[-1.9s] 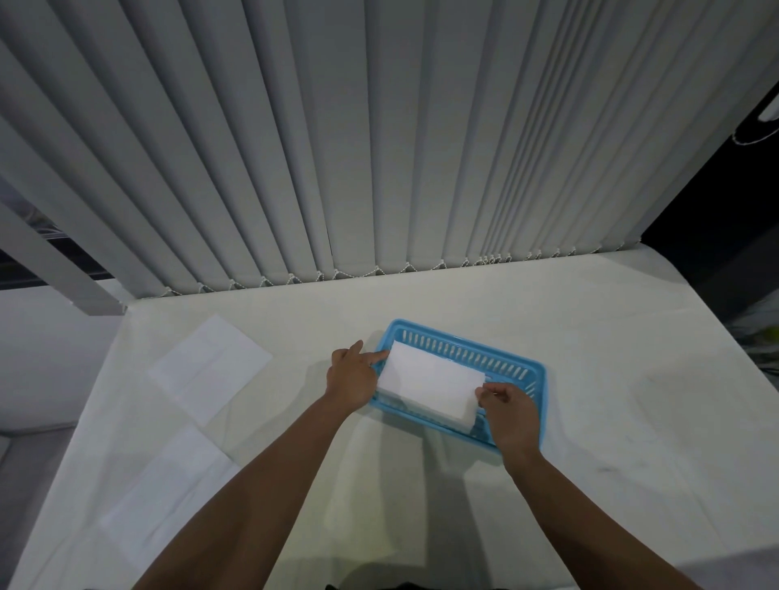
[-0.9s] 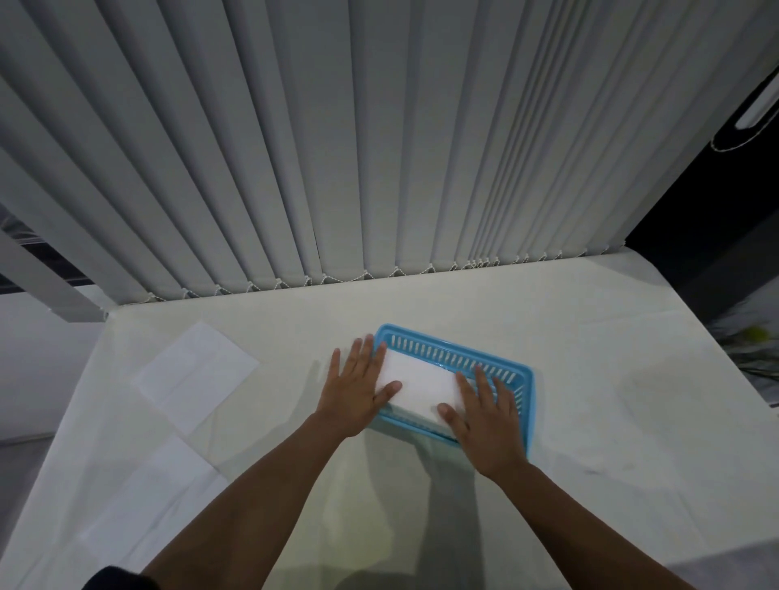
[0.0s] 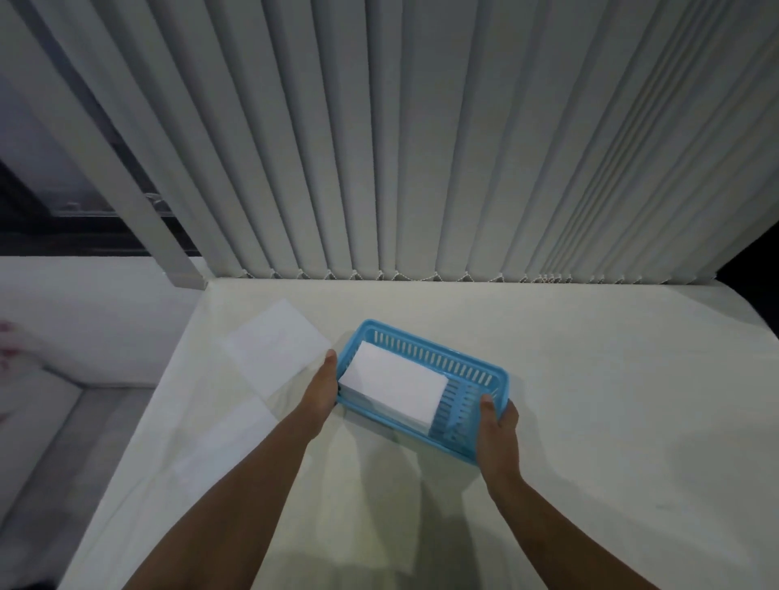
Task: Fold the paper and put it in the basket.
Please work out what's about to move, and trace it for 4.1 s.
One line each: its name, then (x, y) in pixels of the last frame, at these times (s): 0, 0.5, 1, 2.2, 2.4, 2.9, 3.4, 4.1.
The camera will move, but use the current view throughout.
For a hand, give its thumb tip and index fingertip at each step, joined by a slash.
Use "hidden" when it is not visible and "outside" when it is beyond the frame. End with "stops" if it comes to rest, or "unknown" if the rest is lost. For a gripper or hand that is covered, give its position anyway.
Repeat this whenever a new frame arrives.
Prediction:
blue plastic basket: (421, 391) (384, 393) (395, 395) stops
white paper sheet: (393, 381) (360, 386) (368, 385) stops
white paper sheet: (231, 453) (231, 453) (229, 466) (229, 481) (227, 484) (237, 478) (223, 463) (200, 417)
left hand: (332, 349)/(347, 363) (288, 357)/(299, 367) (208, 443)/(188, 426) (210, 490)/(221, 468) (237, 494)/(235, 454) (214, 492)/(218, 471) (220, 459)/(214, 460) (203, 400)/(217, 395)
right hand: (487, 397)/(493, 394) (432, 404)/(470, 400) (264, 418)/(260, 407) (274, 468)/(267, 453) (233, 485)/(254, 440) (278, 483)/(303, 458) (299, 491)/(304, 478) (248, 425)/(248, 439)

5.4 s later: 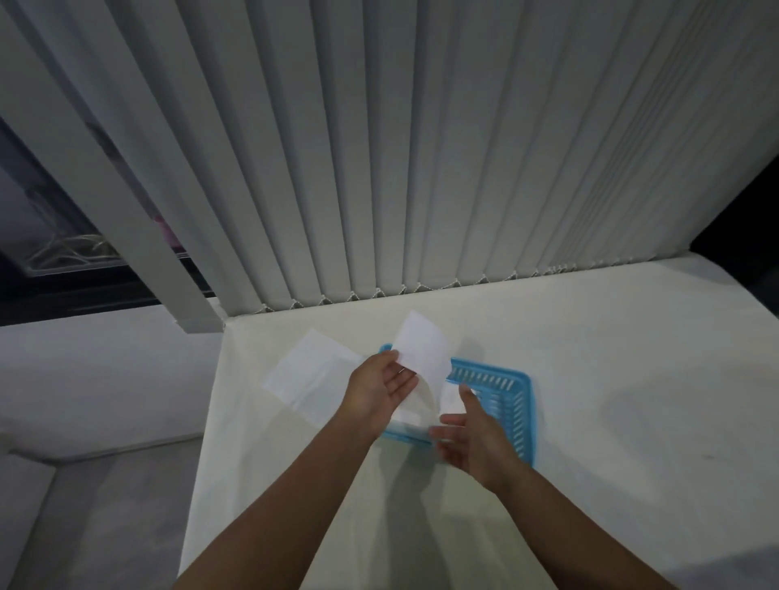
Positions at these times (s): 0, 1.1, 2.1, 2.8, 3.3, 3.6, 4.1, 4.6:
white paper sheet: (421, 359) (428, 403) (423, 401) (422, 402) (410, 401) stops
left hand: (401, 357)/(403, 357) (360, 385)/(373, 381) (357, 400)/(376, 382) (408, 419)/(389, 398) (303, 385)/(288, 365) (280, 389)/(262, 374) (280, 379)/(274, 368) (294, 381)/(294, 372)
right hand: (456, 386)/(437, 423) (470, 411)/(475, 414) (458, 402)/(467, 405) (433, 424)/(453, 383) (394, 372)/(407, 345) (333, 352)/(334, 329) (318, 344)/(309, 326) (328, 341)/(322, 347)

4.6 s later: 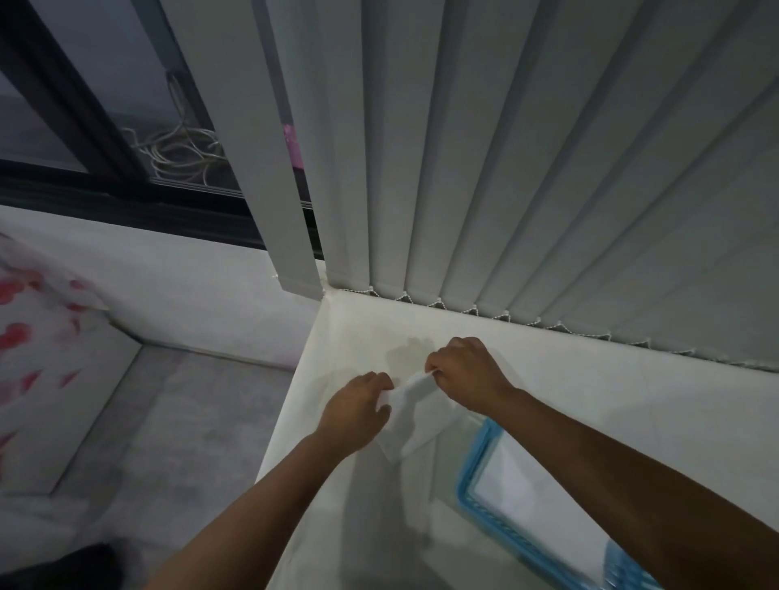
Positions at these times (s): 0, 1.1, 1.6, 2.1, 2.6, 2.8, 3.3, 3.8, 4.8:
white paper sheet: (415, 414) (416, 397) (413, 430) (540, 481) (576, 546) (575, 539) (566, 531) (567, 543) (561, 529)
left hand: (388, 402)/(390, 389) (399, 384)/(395, 378) (407, 418)/(412, 410) (473, 430)/(477, 439) (464, 457)/(482, 444) (462, 459)/(484, 443) (467, 464)/(488, 440) (502, 468)/(507, 431) (509, 439)/(487, 423)
right hand: (438, 367)/(427, 368) (448, 408)/(442, 414) (441, 432)/(436, 433) (561, 481)/(559, 491) (615, 559)/(612, 577) (615, 546)/(609, 554) (598, 536)/(593, 536) (599, 536)/(619, 513) (658, 563)/(665, 561)

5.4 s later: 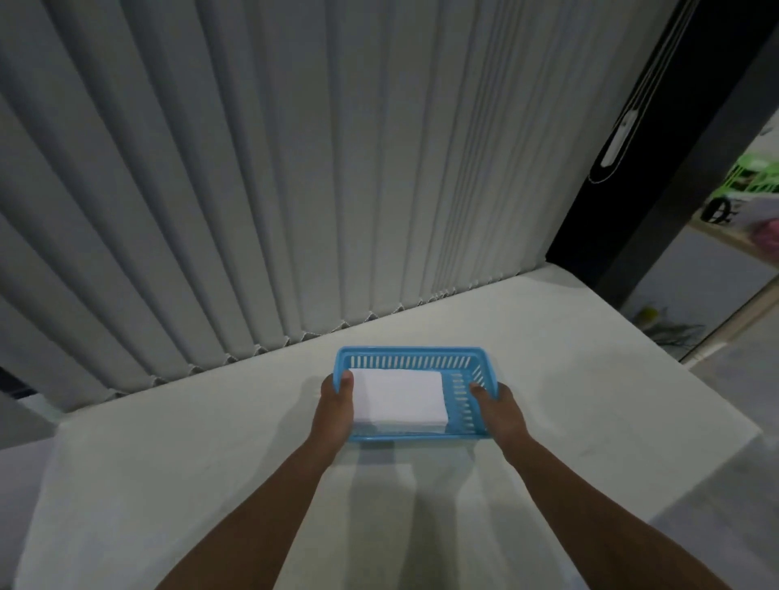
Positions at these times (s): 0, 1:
blue plastic basket: (414, 393) (532, 297)
white paper sheet: (397, 397) (519, 307)
left hand: (347, 368)/(347, 376) (498, 292)/(477, 305)
right hand: (472, 382)/(476, 390) (560, 281)/(557, 292)

